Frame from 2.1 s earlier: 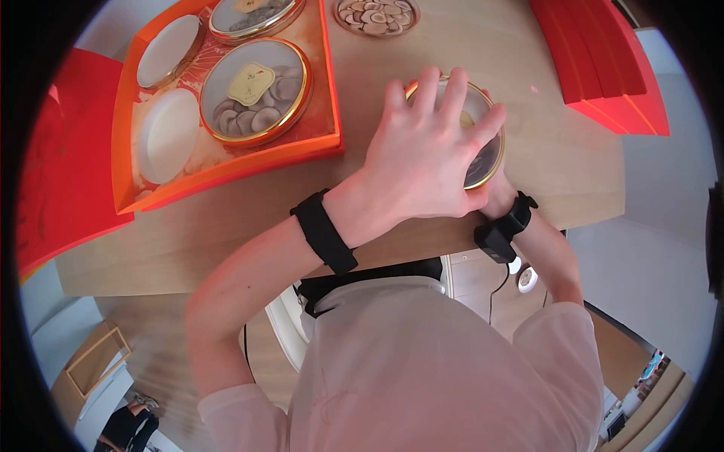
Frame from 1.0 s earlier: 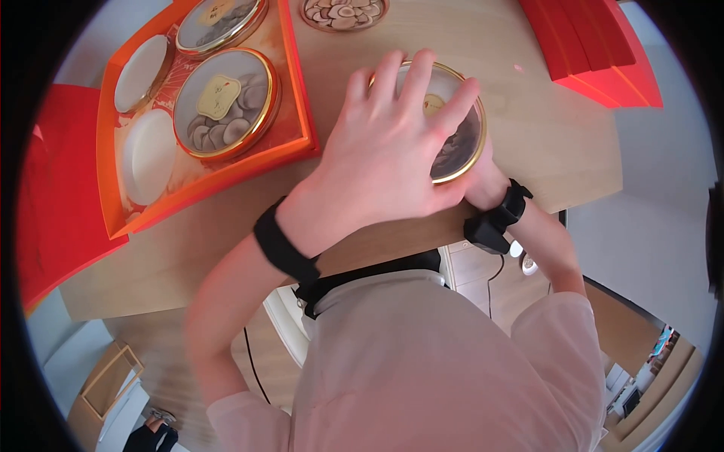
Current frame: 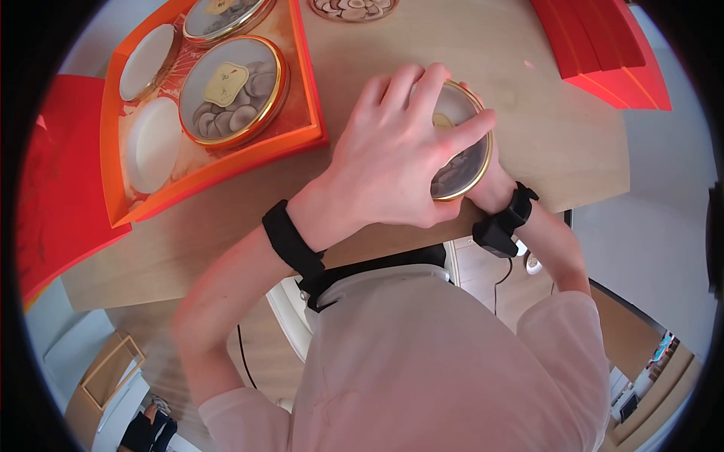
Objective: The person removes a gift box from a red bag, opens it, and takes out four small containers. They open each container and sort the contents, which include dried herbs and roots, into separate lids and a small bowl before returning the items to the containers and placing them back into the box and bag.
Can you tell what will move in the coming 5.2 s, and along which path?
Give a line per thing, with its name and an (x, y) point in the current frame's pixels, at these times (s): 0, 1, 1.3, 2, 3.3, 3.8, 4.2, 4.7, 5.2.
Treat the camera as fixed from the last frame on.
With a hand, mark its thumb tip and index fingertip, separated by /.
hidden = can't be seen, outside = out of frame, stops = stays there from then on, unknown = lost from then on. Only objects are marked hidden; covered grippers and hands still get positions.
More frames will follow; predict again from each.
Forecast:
round container with white interior holding brown root slices: (447, 149) (462, 94) (487, 95) (499, 84) (407, 176) (408, 167) (409, 160) stops
clear gold-rimmed lid with a label: (434, 138) (442, 38) (398, 57) (392, 56) (391, 58) (374, 70) (377, 68) stops
left hand: (442, 187)/(488, 127) (503, 107)/(468, 13) outside/(405, 0) (398, 76)/(337, 44) (396, 225)/(414, 121) unknown
right hand: (470, 86)/(423, 84) (530, 78)/(431, 46) (553, 76)/(461, 51) (544, 72)/(500, 59) (421, 39)/(433, 25) (419, 57)/(407, 39) (421, 52)/(407, 33) (390, 11)/(380, 4) (390, 16)/(383, 11)

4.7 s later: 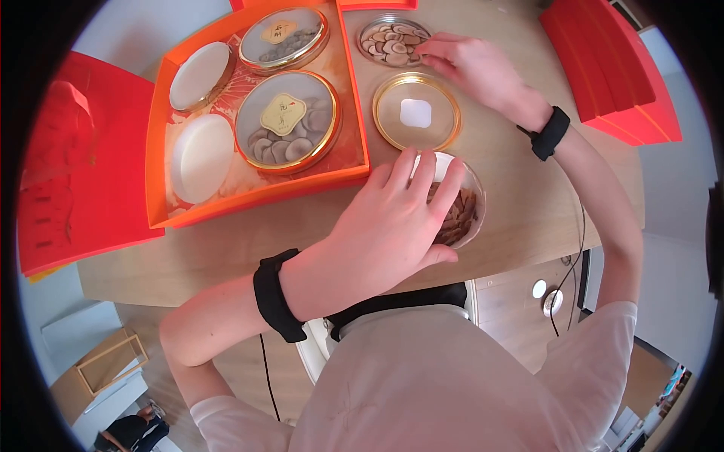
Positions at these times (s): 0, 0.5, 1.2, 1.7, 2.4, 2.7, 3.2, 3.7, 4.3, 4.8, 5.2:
left hand: (443, 250)/(454, 165) (435, 247)/(444, 169) (439, 248)/(447, 170) (440, 247)/(446, 170) (416, 215)/(412, 193) (418, 216)/(415, 202) (424, 210)/(422, 200) (424, 216)/(430, 204) (431, 159)/(436, 148) (410, 214)/(422, 198) (409, 215)/(418, 199)
right hand: (430, 59)/(421, 51) (429, 63)/(423, 57) (425, 71)/(418, 62) (429, 66)/(425, 60) (469, 218)/(467, 189) (467, 218)/(464, 200) (466, 214)/(462, 200) (473, 215)/(464, 199) (485, 209)/(479, 204) (486, 211)/(477, 208) (477, 195)/(464, 189)

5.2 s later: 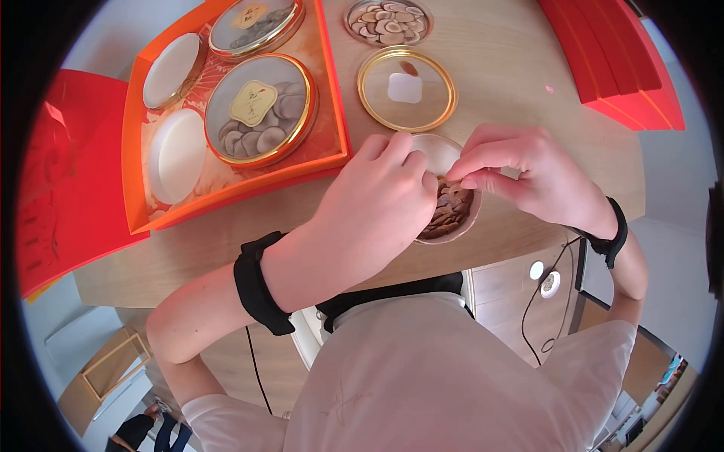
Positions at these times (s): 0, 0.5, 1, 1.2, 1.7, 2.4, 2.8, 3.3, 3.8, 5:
small brown root slice: (451, 183) (429, 92) stops
left hand: (396, 204)/(405, 186) (397, 205)/(403, 192) (409, 157)/(417, 142) (407, 114)/(415, 94) (396, 202)/(391, 187) (393, 207)/(394, 200) (389, 219)/(397, 207) (393, 212)/(410, 191) (422, 157)/(427, 140) (388, 210)/(401, 202)
right hand: (470, 182)/(456, 175) (442, 85)/(429, 78) (471, 133)/(465, 121) (475, 146)/(472, 132) (467, 210)/(464, 192) (464, 206)/(462, 201) (451, 118)/(446, 109) (453, 148)/(450, 134) (483, 142)/(483, 128) (473, 196)/(471, 190)

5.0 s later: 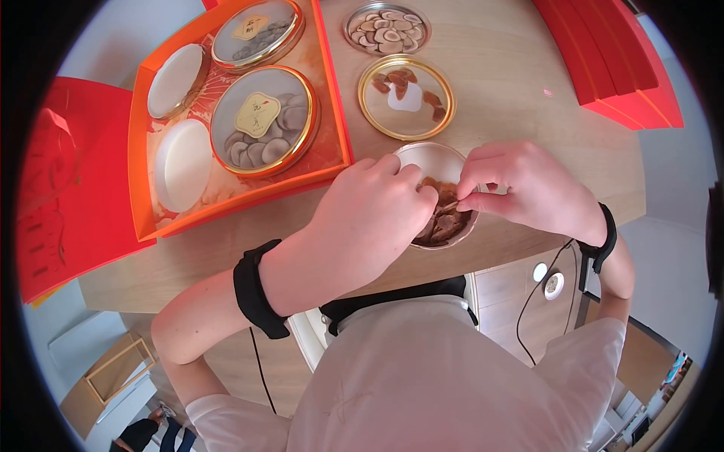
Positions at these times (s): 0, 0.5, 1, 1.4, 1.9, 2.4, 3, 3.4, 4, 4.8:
left hand: (389, 217)/(401, 209) (400, 214)/(405, 204) (404, 208)/(415, 192) (381, 219)/(392, 209) (397, 223)/(402, 216) (399, 173)/(406, 156) (380, 226)/(389, 215) (391, 217)/(395, 208) (418, 205)/(410, 202) (374, 211)/(387, 199)
right hand: (471, 202)/(469, 196) (454, 112)/(452, 103) (469, 195)/(470, 172) (464, 217)/(463, 200) (462, 225)/(464, 210) (463, 213)/(466, 203) (459, 214)/(458, 191) (460, 226)/(458, 209) (451, 229)/(459, 217) (465, 127)/(456, 111)

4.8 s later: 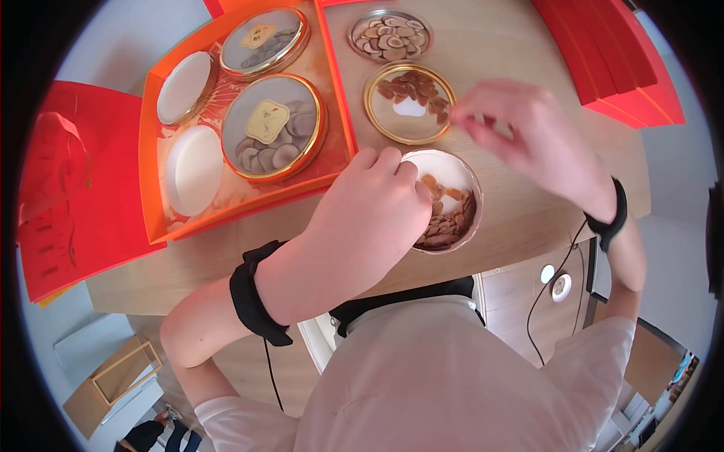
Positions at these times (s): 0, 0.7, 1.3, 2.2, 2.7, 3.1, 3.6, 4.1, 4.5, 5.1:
left hand: (381, 213)/(394, 202) (383, 218)/(390, 208) (386, 216)/(397, 205) (419, 151)/(423, 136) (402, 221)/(415, 195) (400, 217)/(410, 203) (405, 214)/(411, 205) (407, 220)/(412, 209) (408, 220)/(413, 209) (421, 130)/(427, 110)
right hand: (468, 130)/(458, 116) (443, 203)/(448, 186) (451, 208)/(451, 198) (469, 208)/(465, 205) (466, 160)/(458, 138) (476, 225)/(463, 193) (470, 223)/(474, 202) (479, 212)/(479, 202) (477, 212)/(478, 208) (480, 211)/(481, 207)

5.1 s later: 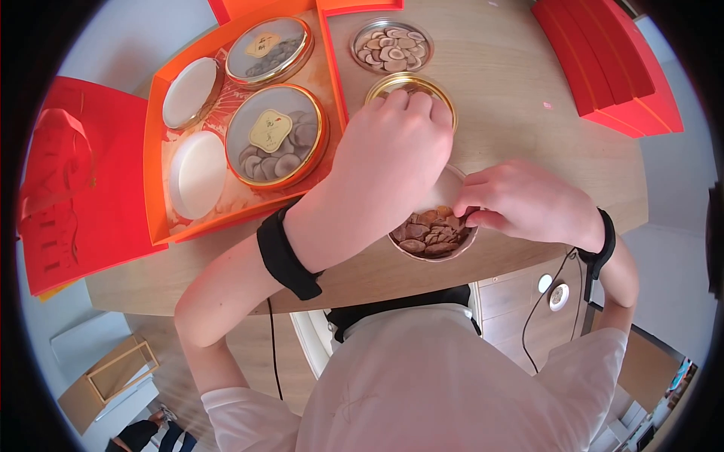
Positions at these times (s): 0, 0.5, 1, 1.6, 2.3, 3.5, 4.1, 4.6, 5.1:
left hand: (419, 142)/(424, 123) (396, 224)/(408, 201) (393, 226)/(401, 214) (397, 227)/(402, 217) (398, 227)/(399, 222) (420, 161)/(426, 149) (383, 222)/(391, 211) (388, 218)/(395, 209) (410, 189)/(417, 177)
right hand: (475, 222)/(476, 218) (457, 117)/(445, 106) (455, 228)/(457, 209) (459, 238)/(461, 222) (469, 217)/(466, 212) (471, 143)/(470, 126) (448, 225)/(450, 210) (448, 226)/(444, 216) (450, 234)/(441, 215)

